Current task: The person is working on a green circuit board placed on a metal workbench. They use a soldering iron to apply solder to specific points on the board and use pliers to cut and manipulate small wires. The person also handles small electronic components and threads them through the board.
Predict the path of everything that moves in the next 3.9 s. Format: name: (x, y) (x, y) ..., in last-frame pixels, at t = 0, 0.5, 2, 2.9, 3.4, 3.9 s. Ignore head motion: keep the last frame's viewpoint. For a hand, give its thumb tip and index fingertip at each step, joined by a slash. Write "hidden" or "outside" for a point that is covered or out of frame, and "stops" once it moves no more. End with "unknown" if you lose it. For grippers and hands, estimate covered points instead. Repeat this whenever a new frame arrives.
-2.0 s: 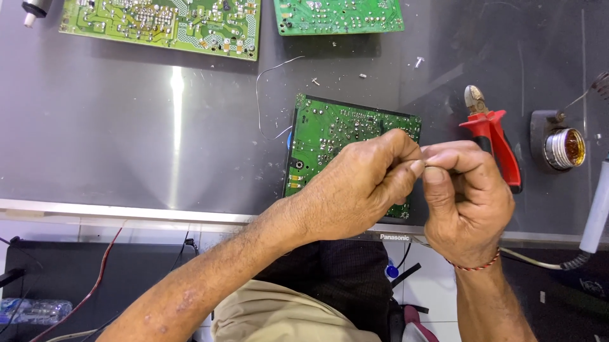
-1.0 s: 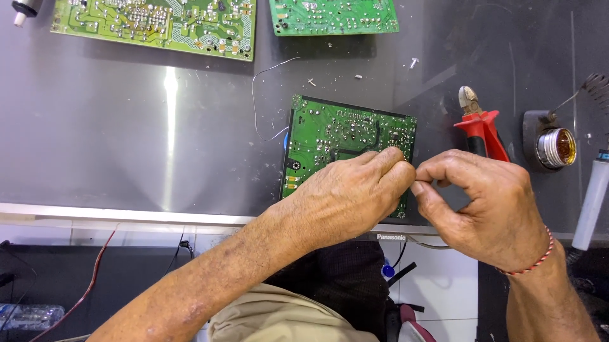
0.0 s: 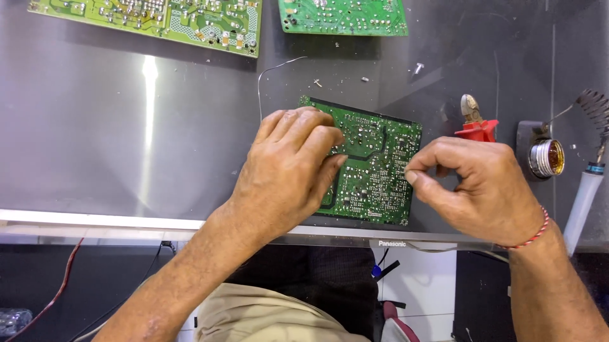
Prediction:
short thin wire piece: (404, 171) (389, 163) (403, 175) (410, 175) (422, 187) (429, 187)
left hand: (341, 155)/(336, 141) (334, 153)/(336, 146) (403, 170)/(396, 173) (397, 179)/(404, 175) (418, 188)/(422, 188) (421, 186)/(426, 188)
right hand: (414, 173)/(413, 180) (401, 162)/(398, 169) (409, 176)/(410, 172) (425, 182)/(426, 174) (426, 182)/(427, 182) (435, 183)/(435, 184)

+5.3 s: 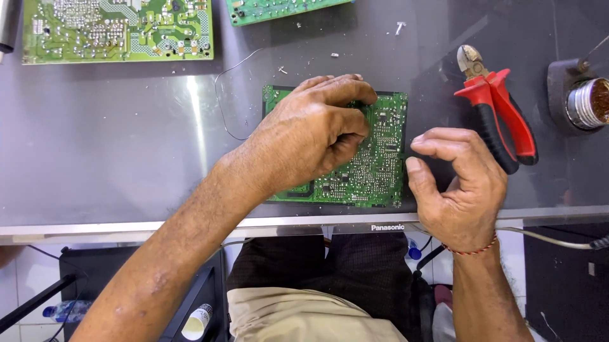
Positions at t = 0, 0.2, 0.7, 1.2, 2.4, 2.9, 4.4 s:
left hand: (354, 131)/(350, 148) (351, 132)/(352, 147) (361, 143)/(361, 145) (356, 148)/(359, 147) (361, 152)/(363, 150) (368, 149)/(371, 143) (341, 129)/(338, 139)
right hand: (414, 153)/(415, 148) (415, 152)/(419, 147) (414, 153)/(416, 147) (413, 154)/(416, 150) (367, 175)/(375, 146) (368, 181)/(396, 129) (368, 177)/(409, 118)

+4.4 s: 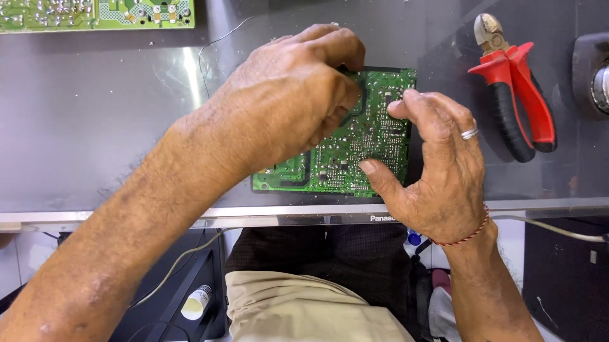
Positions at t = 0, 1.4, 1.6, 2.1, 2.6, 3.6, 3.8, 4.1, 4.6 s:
short thin wire piece: hidden hidden hidden hidden hidden (355, 250) (355, 243) (369, 213) (389, 230)
left hand: (333, 108)/(330, 120) (372, 127)/(378, 119) (377, 121)/(384, 116) (374, 121)/(380, 113) (359, 141)/(367, 151) (339, 255)/(354, 259) (342, 245)/(361, 245) (363, 200)/(364, 229) (374, 231)/(384, 224)
right hand: (363, 162)/(410, 95) (364, 163)/(411, 97) (365, 161)/(410, 97) (363, 163)/(408, 98) (387, 159)/(406, 121) (359, 258)/(365, 236) (370, 243)/(369, 236) (384, 213)/(393, 206) (392, 237)/(402, 231)

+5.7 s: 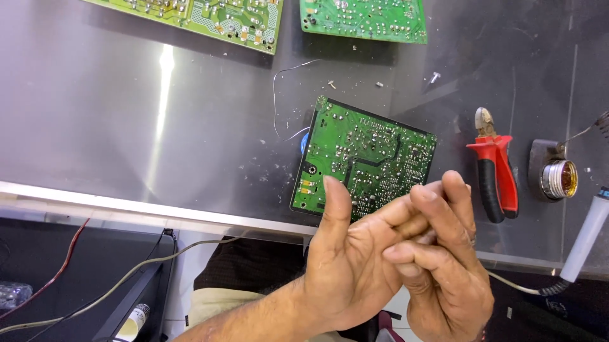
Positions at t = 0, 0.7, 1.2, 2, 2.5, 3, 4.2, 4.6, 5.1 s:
short thin wire piece: hidden hidden hidden (429, 257) (417, 250) (426, 240) (406, 234) (403, 232) (398, 241)
left hand: (324, 181)/(450, 187) (313, 186)/(430, 176) (338, 226)/(429, 174) (428, 262)/(424, 267) (348, 186)/(440, 187) (421, 245)/(425, 245) (396, 240)/(398, 227) (392, 237)/(399, 230) (391, 245)/(393, 237)
right hand: (410, 265)/(386, 252) (396, 274)/(393, 265) (388, 260)/(390, 258) (437, 261)/(432, 257) (435, 256)/(424, 248) (441, 245)/(430, 237) (419, 232)/(410, 232) (413, 235)/(403, 236) (403, 246)/(402, 233)

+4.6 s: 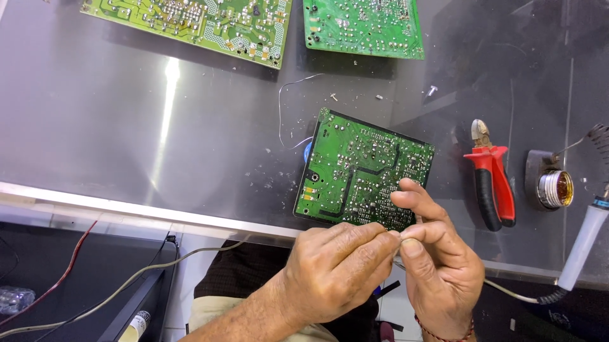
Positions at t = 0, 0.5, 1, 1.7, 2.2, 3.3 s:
short thin wire piece: (400, 239) (395, 247) (403, 239) (409, 229) (407, 180) hidden
left hand: (389, 244)/(395, 237) (388, 251)/(389, 244) (393, 249)/(395, 239) (396, 232)/(400, 225) (336, 179)/(337, 159) (329, 172)/(332, 161)
right hand: (409, 242)/(400, 243) (400, 253)/(399, 240) (407, 241)/(402, 246) (412, 228)/(411, 238) (412, 178)/(413, 183) (406, 167)/(405, 178)

